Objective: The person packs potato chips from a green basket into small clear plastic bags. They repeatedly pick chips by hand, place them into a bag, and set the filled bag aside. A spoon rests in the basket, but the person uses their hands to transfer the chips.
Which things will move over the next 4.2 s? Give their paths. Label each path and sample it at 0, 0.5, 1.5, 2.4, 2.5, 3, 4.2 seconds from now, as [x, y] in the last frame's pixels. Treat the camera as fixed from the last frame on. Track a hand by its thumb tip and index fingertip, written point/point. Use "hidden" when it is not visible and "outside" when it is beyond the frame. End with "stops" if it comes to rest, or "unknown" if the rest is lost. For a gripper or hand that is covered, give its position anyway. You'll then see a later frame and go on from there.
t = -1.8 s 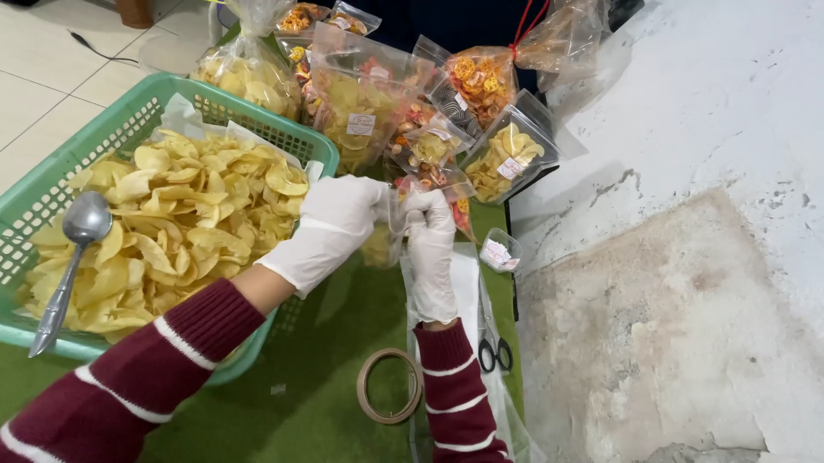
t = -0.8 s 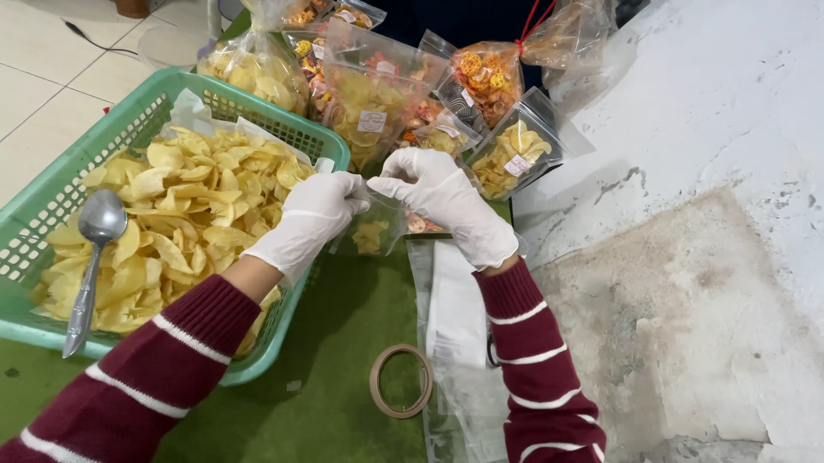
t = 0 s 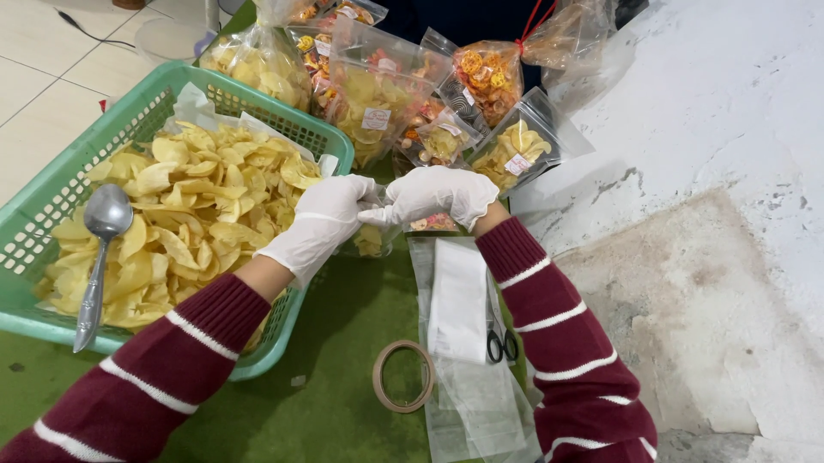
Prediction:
small clear zip bag of chips: [372, 231] [365, 240] [371, 237] [373, 220] [369, 217] [378, 222] [377, 206]
left hand: [373, 205]/[377, 206] [367, 210]/[369, 211] [364, 166]/[359, 155] [382, 186]/[386, 182] [378, 187]/[379, 185] [382, 206]/[379, 205] [370, 180]/[366, 182]
right hand: [379, 227]/[390, 219] [368, 228]/[380, 225] [380, 217]/[374, 216] [396, 185]/[400, 185] [382, 204]/[386, 180] [388, 216]/[390, 201] [409, 184]/[416, 179]

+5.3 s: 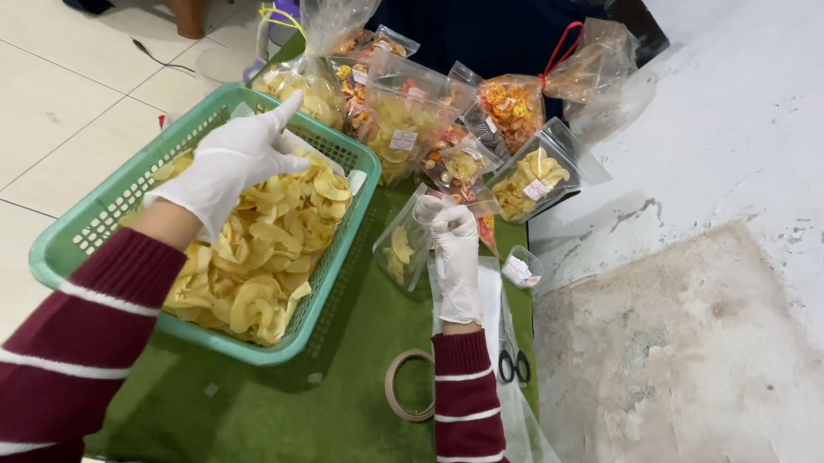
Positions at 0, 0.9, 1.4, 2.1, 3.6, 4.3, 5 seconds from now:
small clear zip bag of chips: [406, 239] [407, 244] [401, 250] [403, 241] [410, 250] [425, 242] [427, 227]
yellow potato chip: hidden [269, 128] [432, 197] [430, 202] hidden hidden hidden
left hand: [310, 178]/[306, 98] [234, 114]/[252, 124] [430, 175]/[420, 169] [419, 201]/[414, 191] [410, 219]/[410, 221] [420, 207]/[419, 198] [415, 200]/[414, 202]
right hand: [434, 216]/[439, 220] [430, 216]/[435, 225] [422, 217]/[431, 223] [446, 214]/[446, 216] [452, 215]/[455, 216] [452, 222]/[477, 191] [458, 220]/[439, 216]

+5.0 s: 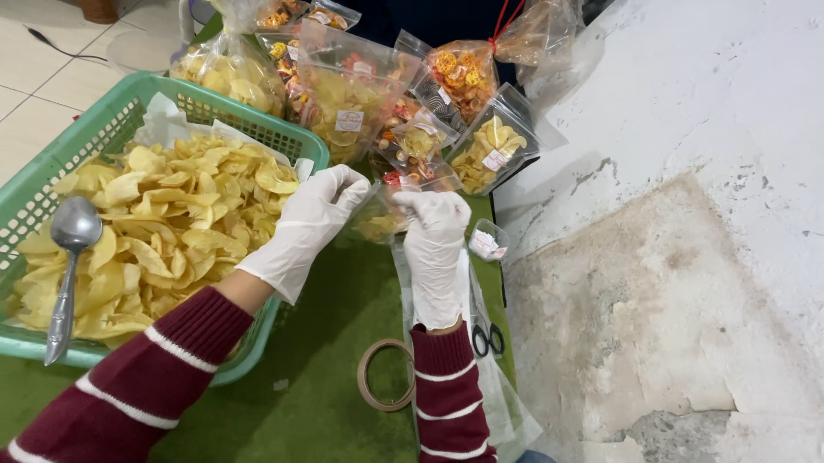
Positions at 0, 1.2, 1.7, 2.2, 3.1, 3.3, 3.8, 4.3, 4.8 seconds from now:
small clear zip bag of chips: [380, 213] [346, 186] [388, 176] [389, 185] [370, 253] [363, 264] [372, 269] [363, 258] [361, 259]
left hand: [364, 185]/[363, 188] [330, 160]/[335, 162] [351, 186]/[348, 187] [346, 188]/[343, 184] [373, 222]/[368, 214] [371, 229]/[368, 218] [365, 227]/[360, 211] [209, 186]/[202, 169] [150, 189]/[171, 187]
right hand: [411, 202]/[390, 200] [364, 228]/[371, 206] [377, 207]/[389, 202] [389, 202]/[399, 204] [432, 234]/[400, 168] [427, 234]/[391, 167] [411, 262]/[391, 177] [395, 237]/[383, 189] [394, 238]/[379, 193]

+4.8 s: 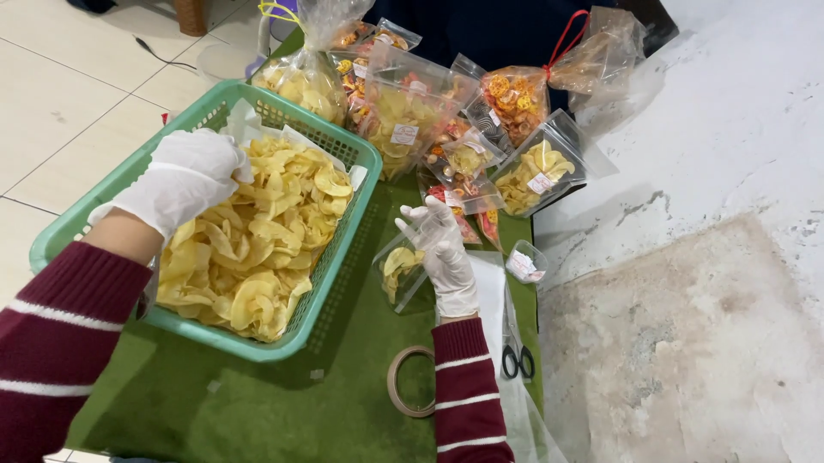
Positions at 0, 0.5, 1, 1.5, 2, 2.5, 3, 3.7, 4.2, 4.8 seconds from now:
small clear zip bag of chips: [406, 261] [406, 261] [405, 269] [410, 267] [408, 266] [410, 255] [406, 235] [423, 220] [420, 217] [405, 230]
yellow potato chip: hidden [325, 144] [447, 203] [438, 227] [421, 246] hidden hidden hidden hidden hidden
left hand: [225, 179]/[243, 180] [326, 148]/[331, 140] [453, 191]/[456, 185] [435, 230]/[444, 212] [432, 237]/[425, 228] [416, 229]/[430, 200] [408, 214]/[424, 148] [402, 209]/[396, 195] [399, 185]/[399, 177] [398, 194]/[398, 184]
right hand: [439, 244]/[429, 201] [441, 244]/[428, 199] [436, 244]/[437, 209] [440, 242]/[436, 199] [422, 239]/[425, 195] [416, 241]/[473, 168] [437, 210]/[444, 209] [470, 207]/[462, 216] [463, 212]/[458, 220] [441, 218]/[435, 224]

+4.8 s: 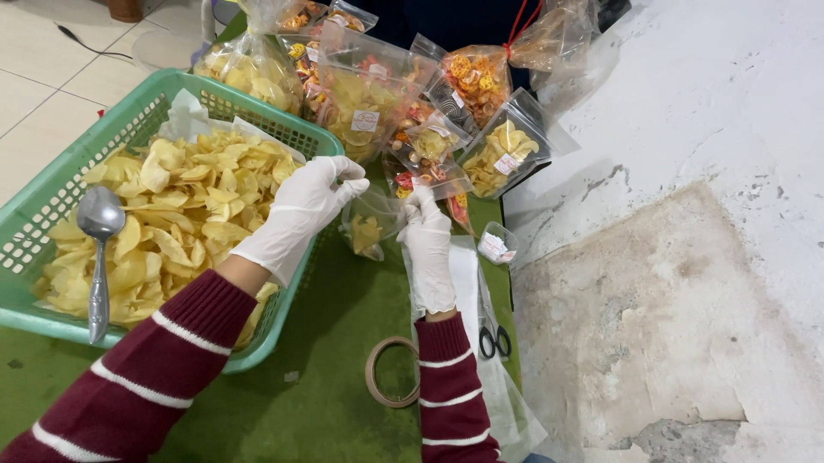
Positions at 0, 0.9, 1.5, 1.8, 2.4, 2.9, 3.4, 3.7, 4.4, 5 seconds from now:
small clear zip bag of chips: [372, 221] [374, 236] [372, 231] [370, 232] [369, 231] [371, 230] [372, 237] [372, 238] [382, 227] [380, 225]
yellow potato chip: hidden hidden hidden hidden hidden hidden [389, 188] [374, 217] hidden hidden
left hand: [362, 185]/[361, 174] [364, 216]/[360, 208] [302, 163]/[295, 147] [144, 92]/[134, 142] [160, 161]/[162, 162] [237, 121]/[248, 127] [402, 168]/[399, 157] [388, 195]/[382, 195] [388, 207]/[380, 197] [383, 206]/[381, 195]
right hand: [408, 206]/[402, 213] [386, 207]/[394, 209] [395, 200]/[398, 210] [391, 204]/[401, 214] [388, 206]/[400, 219] [390, 204]/[397, 216] [383, 204]/[388, 189] [388, 208]/[394, 201] [401, 201]/[410, 206] [398, 207]/[406, 207]

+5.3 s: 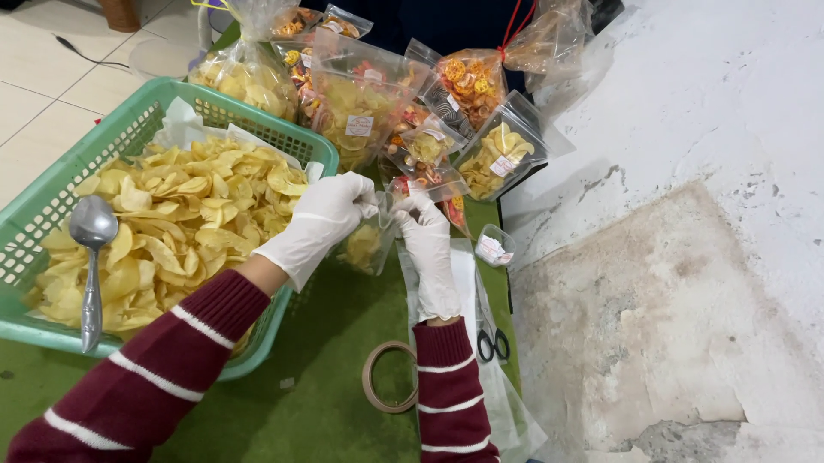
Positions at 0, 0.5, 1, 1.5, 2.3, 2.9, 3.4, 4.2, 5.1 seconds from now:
small clear zip bag of chips: [371, 235] [383, 221] [430, 209] [392, 236] [386, 225] [396, 212] [388, 221] [390, 219] [380, 236]
left hand: [376, 213]/[372, 203] [387, 202]/[383, 199] [418, 193]/[415, 188] [396, 219]/[392, 214] [357, 183]/[360, 176] [377, 194]/[382, 191] [374, 205]/[376, 200] [376, 204]/[381, 199] [366, 204]/[378, 204]
right hand: [390, 208]/[394, 205] [406, 204]/[409, 208] [449, 194]/[447, 212] [403, 209]/[403, 213] [416, 205]/[413, 214] [426, 201]/[417, 206] [384, 233]/[448, 176] [405, 209]/[422, 185] [382, 225]/[400, 197]

